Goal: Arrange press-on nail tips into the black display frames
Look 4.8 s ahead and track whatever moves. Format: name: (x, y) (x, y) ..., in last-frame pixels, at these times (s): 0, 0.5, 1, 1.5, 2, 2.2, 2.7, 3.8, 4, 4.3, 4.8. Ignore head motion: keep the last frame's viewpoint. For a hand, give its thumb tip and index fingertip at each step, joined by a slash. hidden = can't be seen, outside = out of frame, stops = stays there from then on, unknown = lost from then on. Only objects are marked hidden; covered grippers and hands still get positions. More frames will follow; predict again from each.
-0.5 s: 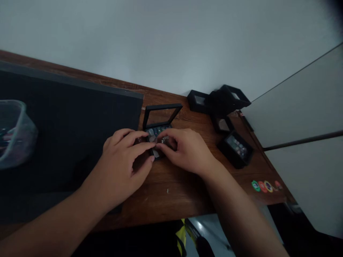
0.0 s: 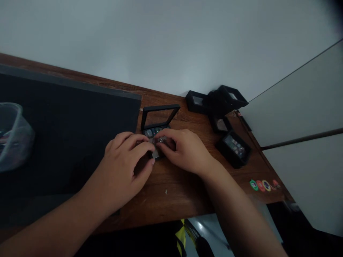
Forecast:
left hand: (150, 159)/(155, 150) (152, 162)/(157, 150) (150, 156)/(150, 146) (149, 156)/(149, 142) (148, 157)/(151, 142) (148, 157)/(151, 143) (152, 159)/(151, 142) (149, 160)/(151, 143) (148, 158)/(149, 143) (145, 155)/(147, 140) (143, 153)/(146, 145)
right hand: (161, 145)/(156, 141) (164, 143)/(156, 143) (170, 142)/(159, 144) (168, 142)/(158, 142) (166, 143)/(156, 144) (162, 144)/(155, 146) (158, 141)/(154, 141) (154, 142)/(152, 143) (153, 141)/(153, 143) (149, 139)/(152, 134) (158, 134)/(160, 139)

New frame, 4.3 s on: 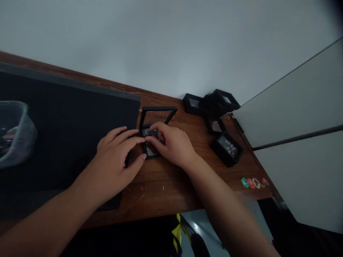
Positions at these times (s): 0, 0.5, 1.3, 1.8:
left hand: (143, 153)/(145, 139) (142, 151)/(144, 144) (144, 156)/(150, 149) (147, 159)/(153, 149)
right hand: (147, 138)/(150, 133) (155, 133)/(158, 139) (154, 145)/(154, 143) (154, 144)/(147, 138)

